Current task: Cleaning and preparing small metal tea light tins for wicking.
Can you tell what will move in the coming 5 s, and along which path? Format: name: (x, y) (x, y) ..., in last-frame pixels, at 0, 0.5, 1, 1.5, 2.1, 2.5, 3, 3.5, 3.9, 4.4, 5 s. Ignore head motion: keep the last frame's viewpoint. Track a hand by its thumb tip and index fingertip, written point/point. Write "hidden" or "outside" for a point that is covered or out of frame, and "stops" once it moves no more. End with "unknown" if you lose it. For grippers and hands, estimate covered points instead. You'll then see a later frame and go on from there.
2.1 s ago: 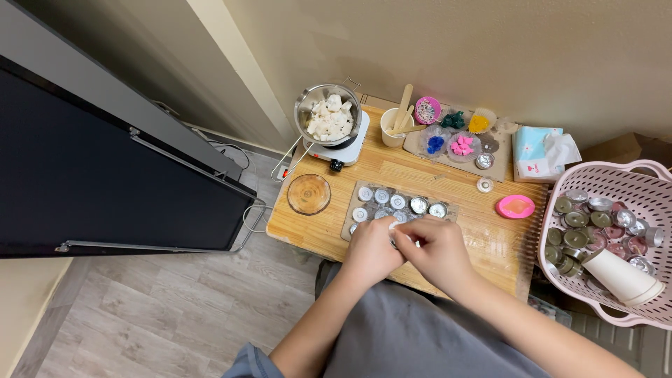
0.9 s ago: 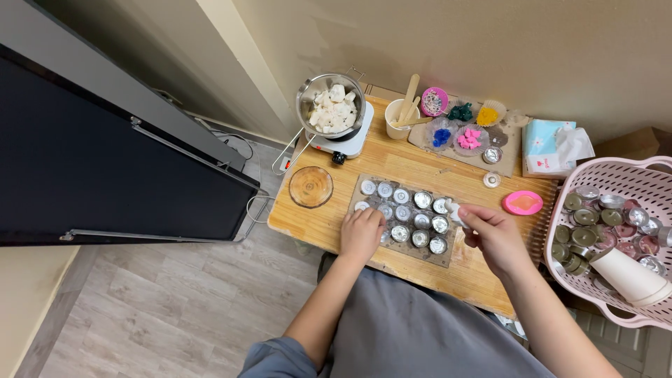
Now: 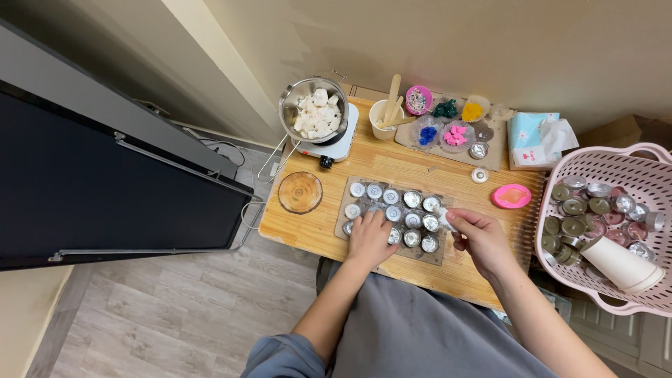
crumpled white tissue: (443, 218) (448, 226) (432, 236) (425, 225) (424, 225) (424, 226) (441, 229) (455, 233) hidden hidden hidden
silver tea light tin: (393, 236) (418, 231) (423, 233) (421, 227) (425, 247) (418, 226) (427, 252) (455, 232) (508, 254) (522, 237) (536, 220)
left hand: (396, 246)/(387, 231) (422, 243)/(427, 214) (440, 251)/(439, 221) (435, 228)/(429, 212) (432, 257)/(427, 244) (438, 243)/(431, 218) (426, 267)/(424, 250) (469, 239)/(468, 224) (501, 265)/(495, 252) (505, 253)/(517, 245) (516, 229)/(516, 215)
right hand: (452, 216)/(444, 215) (456, 221)/(442, 220) (436, 249)/(438, 225) (423, 228)/(427, 218) (435, 249)/(420, 238) (427, 232)/(421, 220) (436, 254)/(419, 245) (458, 237)/(458, 226) (523, 257)/(515, 246) (564, 264)/(545, 243) (556, 242)/(554, 233)

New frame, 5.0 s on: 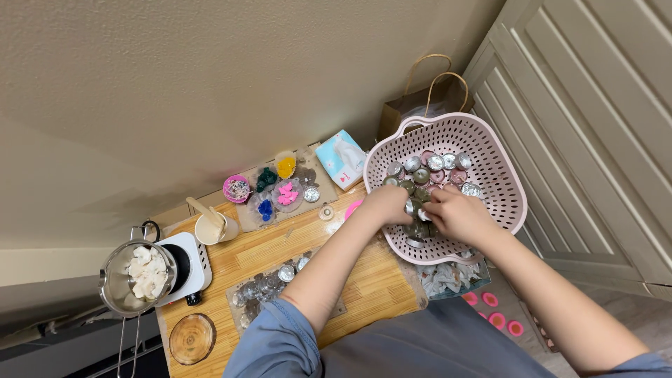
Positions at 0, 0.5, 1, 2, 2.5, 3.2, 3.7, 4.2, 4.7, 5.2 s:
crumpled white tissue: hidden (443, 198) hidden hidden (414, 216) (435, 211) (444, 218) (414, 228) (348, 261) hidden
silver tea light tin: (410, 208) (418, 208) (402, 207) (408, 217) (404, 213) (398, 205) (409, 204) (376, 222) (320, 265) (312, 275)
left hand: (405, 222)/(398, 209) (412, 221)/(420, 202) (418, 225)/(412, 200) (410, 217)/(406, 212) (403, 218)/(404, 206) (411, 222)/(409, 195) (424, 218)/(412, 185) (366, 228)/(364, 208) (313, 275)/(303, 253) (301, 301)/(291, 291)
right hand: (430, 218)/(425, 210) (446, 202)/(448, 193) (442, 208)/(435, 190) (411, 216)/(412, 210) (414, 213)/(414, 223) (436, 211)/(442, 206) (440, 202)/(425, 202) (393, 226)/(387, 221) (325, 259)/(326, 256) (310, 282)/(316, 284)

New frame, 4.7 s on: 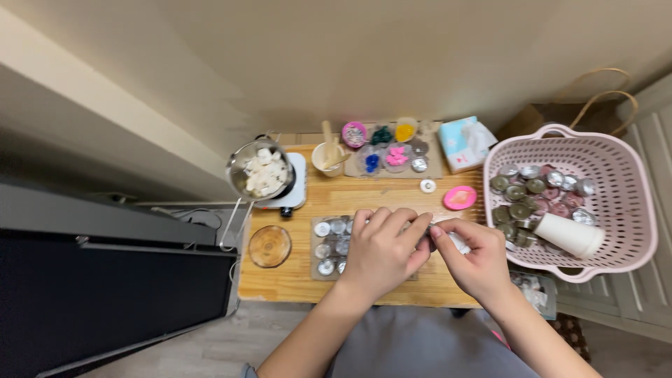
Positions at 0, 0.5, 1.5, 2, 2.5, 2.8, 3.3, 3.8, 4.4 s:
silver tea light tin: (432, 235) (416, 242) (387, 253) (385, 257) (388, 256) (390, 255) (402, 246) (415, 234) (415, 232)
left hand: (425, 241)/(429, 217) (385, 261)/(379, 249) (374, 249)/(371, 249) (377, 265)/(371, 252) (381, 254)/(371, 254) (382, 255)/(375, 249) (375, 241)/(372, 237) (361, 158)/(359, 156) (341, 162)/(342, 153)
right hand: (435, 232)/(432, 230) (396, 248)/(396, 252) (397, 235)/(395, 255) (395, 240)/(394, 258) (397, 240)/(395, 256) (401, 238)/(394, 253) (412, 235)/(405, 247) (428, 224)/(429, 246) (428, 223)/(428, 242)

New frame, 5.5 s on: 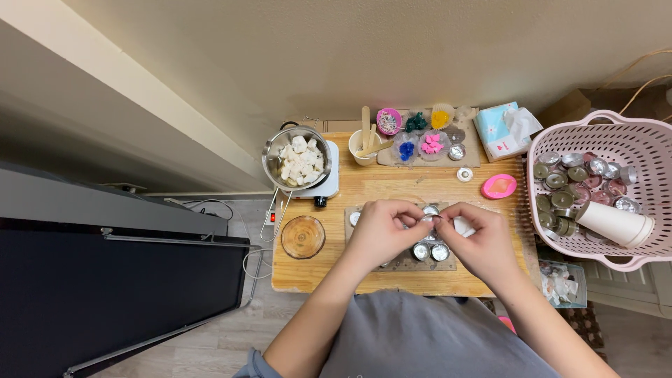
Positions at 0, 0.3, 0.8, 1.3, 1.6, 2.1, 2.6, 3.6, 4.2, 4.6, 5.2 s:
crumpled white tissue: (463, 226) (464, 227) hidden hidden hidden hidden hidden hidden hidden hidden (487, 256)
silver tea light tin: (430, 225) (427, 228) (413, 247) (403, 255) (399, 252) (399, 252) (399, 252) (399, 252) (399, 252) hidden hidden
silver tea light tin: (420, 251) (420, 251) hidden hidden hidden (421, 249) (423, 250) (432, 241) (430, 244) (429, 255) (429, 256)
left hand: (429, 225)/(421, 222) (423, 223)/(417, 217) (411, 241)/(405, 238) (389, 269)/(376, 246) (387, 270)/(375, 252) (383, 268)/(376, 246) (381, 264)/(374, 250) (381, 277)/(372, 244) (381, 267)/(369, 246) (438, 278)/(442, 238) (449, 285)/(436, 244)
right hand: (438, 223)/(442, 222) (435, 224)/(441, 226) (419, 244)/(426, 243) (409, 250)/(417, 252) (406, 251)/(418, 252) (425, 262)/(426, 255) (431, 265)/(431, 262) (445, 260)/(437, 249) (439, 261)/(438, 254) (441, 276)/(434, 263) (486, 270)/(489, 222)

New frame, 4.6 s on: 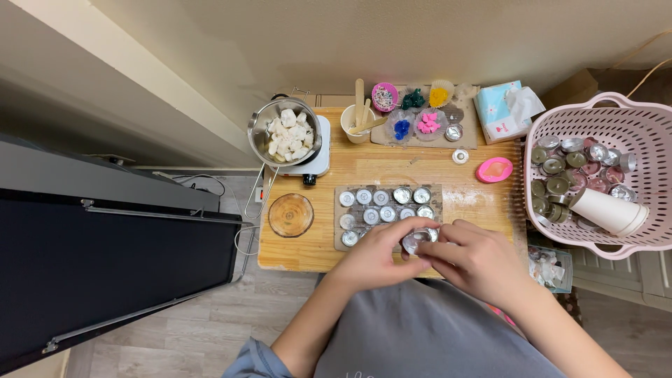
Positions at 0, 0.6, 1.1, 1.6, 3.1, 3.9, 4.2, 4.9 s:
crumpled white tissue: hidden (479, 244) (443, 237) (422, 250) (411, 251) (408, 242) (435, 219) (463, 225)
silver tea light tin: (418, 240) (418, 241) (431, 245) (421, 252) (409, 238) (401, 227) (397, 223) (415, 235)
left hand: (427, 265)/(434, 224) (438, 273)/(427, 230) (446, 284)/(444, 224) (434, 273)/(434, 249) (417, 242)/(411, 233) (413, 238)/(410, 223) (417, 230)/(408, 207) (449, 259)/(427, 232)
right hand: (431, 263)/(425, 249) (477, 258)/(484, 209) (457, 260)/(439, 239) (445, 266)/(423, 246) (423, 261)/(397, 250) (420, 246)/(407, 246) (452, 230)/(438, 233) (479, 223)/(469, 202)

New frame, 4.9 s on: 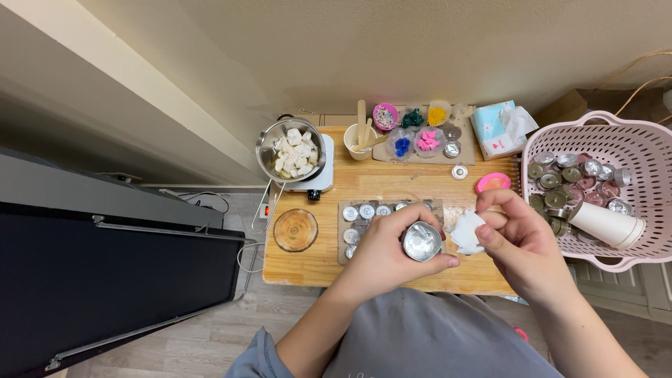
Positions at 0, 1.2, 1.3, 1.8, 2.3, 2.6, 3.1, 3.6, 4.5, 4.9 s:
crumpled white tissue: (468, 232) (442, 214) (440, 212) (426, 206) (424, 205) (424, 215) (422, 212) (416, 210) (422, 224) (436, 234)
silver tea light tin: (421, 242) (430, 216) (428, 213) (425, 214) (419, 208) (419, 190) (416, 185) (411, 184) (410, 210) (420, 222)
left hand: (456, 264)/(433, 238) (426, 225)/(425, 209) (418, 221)/(418, 208) (418, 210)/(404, 217) (416, 206)/(402, 210) (418, 194)/(407, 194) (412, 189)/(404, 181) (405, 185)/(398, 176) (402, 208)/(398, 210) (412, 217)/(410, 217)
right hand: (483, 229)/(473, 209) (443, 218)/(452, 216) (441, 216)/(451, 212) (433, 214)/(439, 210) (427, 209)/(434, 207) (428, 202)/(427, 207) (423, 196)/(423, 203) (416, 200)/(418, 206) (420, 212)/(427, 221) (428, 222)/(437, 233)

